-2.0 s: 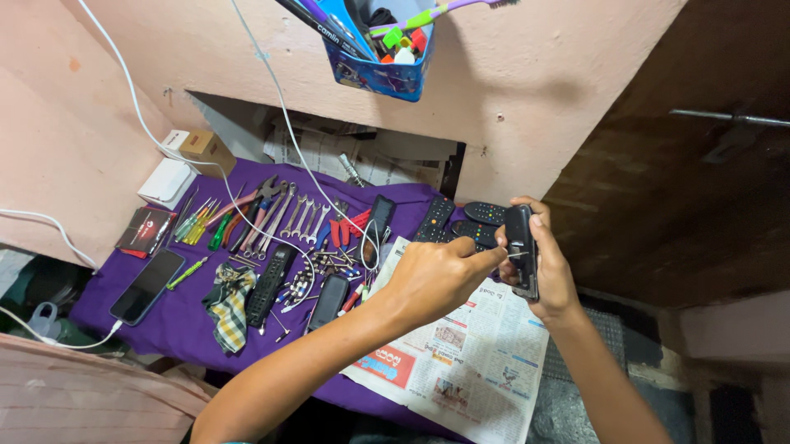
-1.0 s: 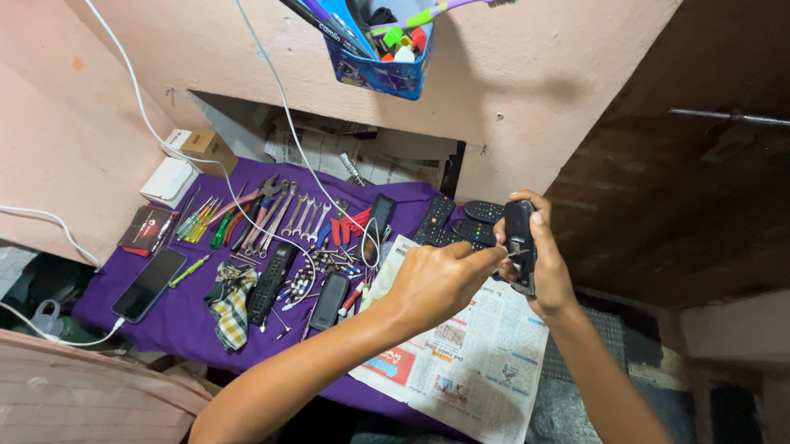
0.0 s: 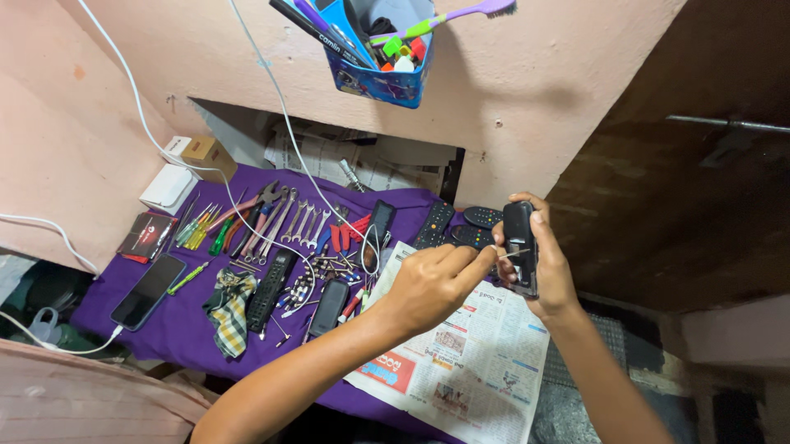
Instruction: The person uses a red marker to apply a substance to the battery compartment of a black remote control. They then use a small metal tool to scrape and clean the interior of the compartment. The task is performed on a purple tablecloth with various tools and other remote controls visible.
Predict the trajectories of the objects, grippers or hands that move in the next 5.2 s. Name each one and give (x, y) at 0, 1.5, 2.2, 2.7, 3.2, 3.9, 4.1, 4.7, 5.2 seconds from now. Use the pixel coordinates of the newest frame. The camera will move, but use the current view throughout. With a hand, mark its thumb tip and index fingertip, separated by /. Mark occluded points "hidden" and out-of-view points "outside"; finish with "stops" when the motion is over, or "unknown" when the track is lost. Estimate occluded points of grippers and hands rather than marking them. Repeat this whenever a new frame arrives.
red and white screwdriver: (500, 257) (498, 255) (500, 253) (489, 255) (487, 256) (489, 259) (491, 263) (503, 265) (481, 265)
left hand: (474, 274)/(490, 250) (489, 276)/(487, 253) (473, 270)/(488, 250) (481, 268)/(482, 243) (480, 269)/(469, 255) (483, 273)/(471, 258) (486, 276)/(477, 259) (479, 281)/(493, 259) (478, 277)/(491, 260)

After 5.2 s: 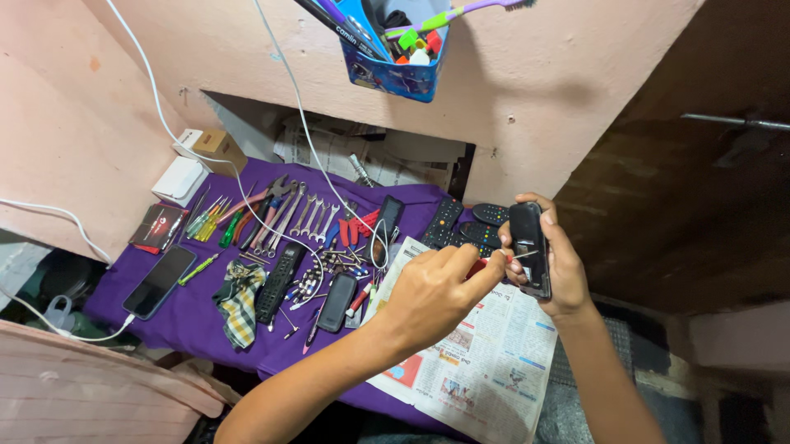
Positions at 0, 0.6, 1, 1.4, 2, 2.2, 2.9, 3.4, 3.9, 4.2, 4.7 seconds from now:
red and white screwdriver: (486, 263) (490, 267) (500, 263) (503, 264) (492, 261) (493, 265) (506, 262) (496, 263) (495, 264) (505, 262) (508, 261)
left hand: (483, 275)/(496, 258) (484, 281)/(500, 260) (481, 281)/(497, 257) (482, 283)/(490, 252) (491, 270)/(477, 264) (493, 277)/(483, 263) (481, 277)/(496, 254) (495, 268)/(488, 268) (493, 272)/(494, 261) stops
right hand: (547, 216)/(522, 200) (543, 216)/(516, 202) (547, 216)/(522, 200) (545, 215)/(521, 201) (543, 216)/(519, 201) (541, 216)/(517, 202) (540, 215)/(513, 201) (541, 216)/(517, 200) (531, 221)/(507, 206) stops

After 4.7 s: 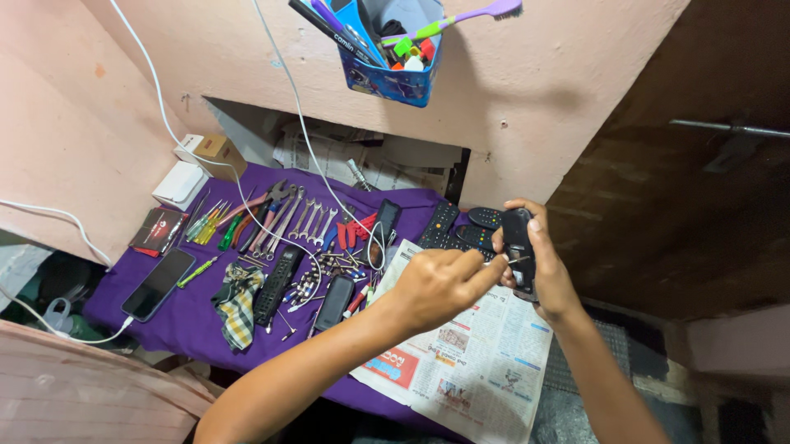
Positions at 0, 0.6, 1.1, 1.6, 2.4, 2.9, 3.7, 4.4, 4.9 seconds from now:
left hand: (486, 276)/(495, 265) (492, 259)/(489, 267) (481, 260)/(498, 235) (493, 270)/(510, 254) (480, 270)/(500, 237) (485, 274)/(489, 251) (482, 275)/(495, 252) (495, 273)/(487, 264) (496, 275)/(493, 264)

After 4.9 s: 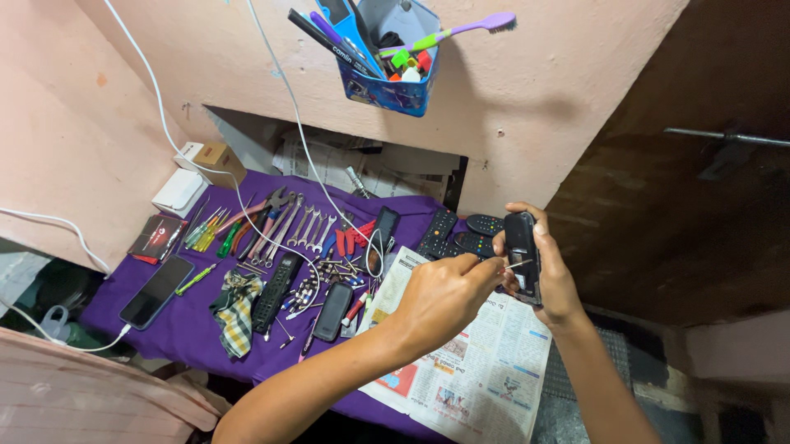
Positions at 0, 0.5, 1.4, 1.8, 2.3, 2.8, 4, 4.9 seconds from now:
left hand: (494, 281)/(491, 271) (486, 289)/(501, 262) (490, 285)/(502, 263) (497, 283)/(497, 269) (507, 278)/(499, 252) (489, 283)/(491, 275) (484, 281)/(491, 267) (479, 277)/(491, 262)

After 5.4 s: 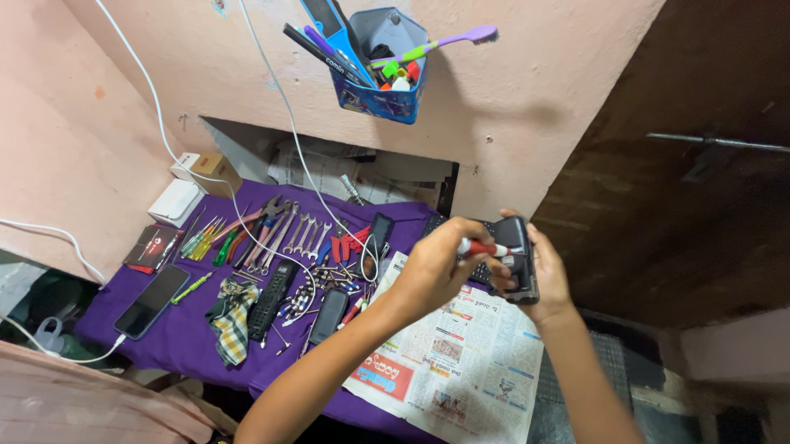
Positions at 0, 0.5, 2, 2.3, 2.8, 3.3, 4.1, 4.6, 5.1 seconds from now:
black handheld device with open battery compartment: (517, 259) (507, 278) (502, 275) (501, 269) (499, 268) (503, 265) (514, 259) (518, 259) (522, 258)
red and white screwdriver: (484, 249) (505, 236) (495, 234) (481, 235) (476, 233) (486, 235) (480, 238) stops
left hand: (488, 255)/(484, 233) (508, 243)/(502, 228) (506, 244)/(488, 229) (497, 241)/(471, 232) (486, 234)/(461, 226) (477, 227)/(485, 209) (466, 226)/(460, 218) (469, 237)/(461, 210) (469, 237)/(444, 234)
right hand: (530, 227)/(501, 213) (512, 235)/(486, 248) (514, 235)/(485, 240) (518, 235)/(491, 235) (514, 236)/(488, 224) (520, 231)/(494, 220) (540, 232)/(519, 212) (542, 230)/(521, 212) (550, 231)/(528, 212)

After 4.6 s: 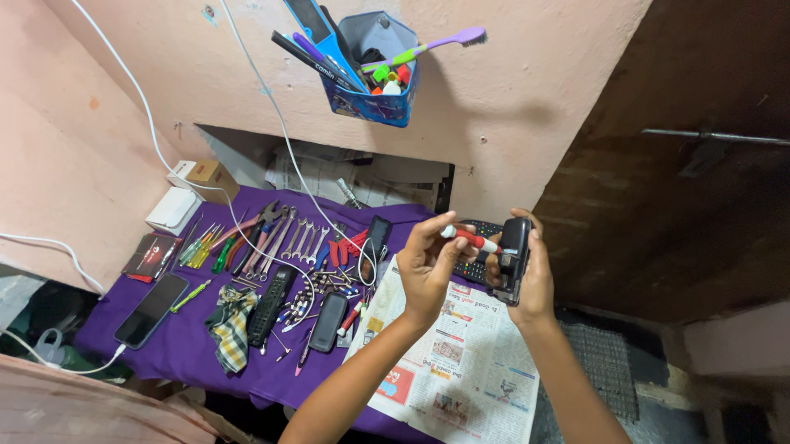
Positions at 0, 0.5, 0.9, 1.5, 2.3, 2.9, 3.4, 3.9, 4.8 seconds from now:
red and white screwdriver: (476, 242) (474, 246) (471, 246) (470, 244) (469, 246) (473, 250) (467, 241) (470, 238) (461, 231)
left hand: (461, 240)/(453, 214) (461, 240)/(437, 238) (456, 238)/(435, 238) (450, 240)/(440, 225) (447, 242)/(435, 238) (458, 248)/(440, 243) (453, 236)/(432, 235) (456, 232)/(440, 222) (441, 226)/(426, 225)

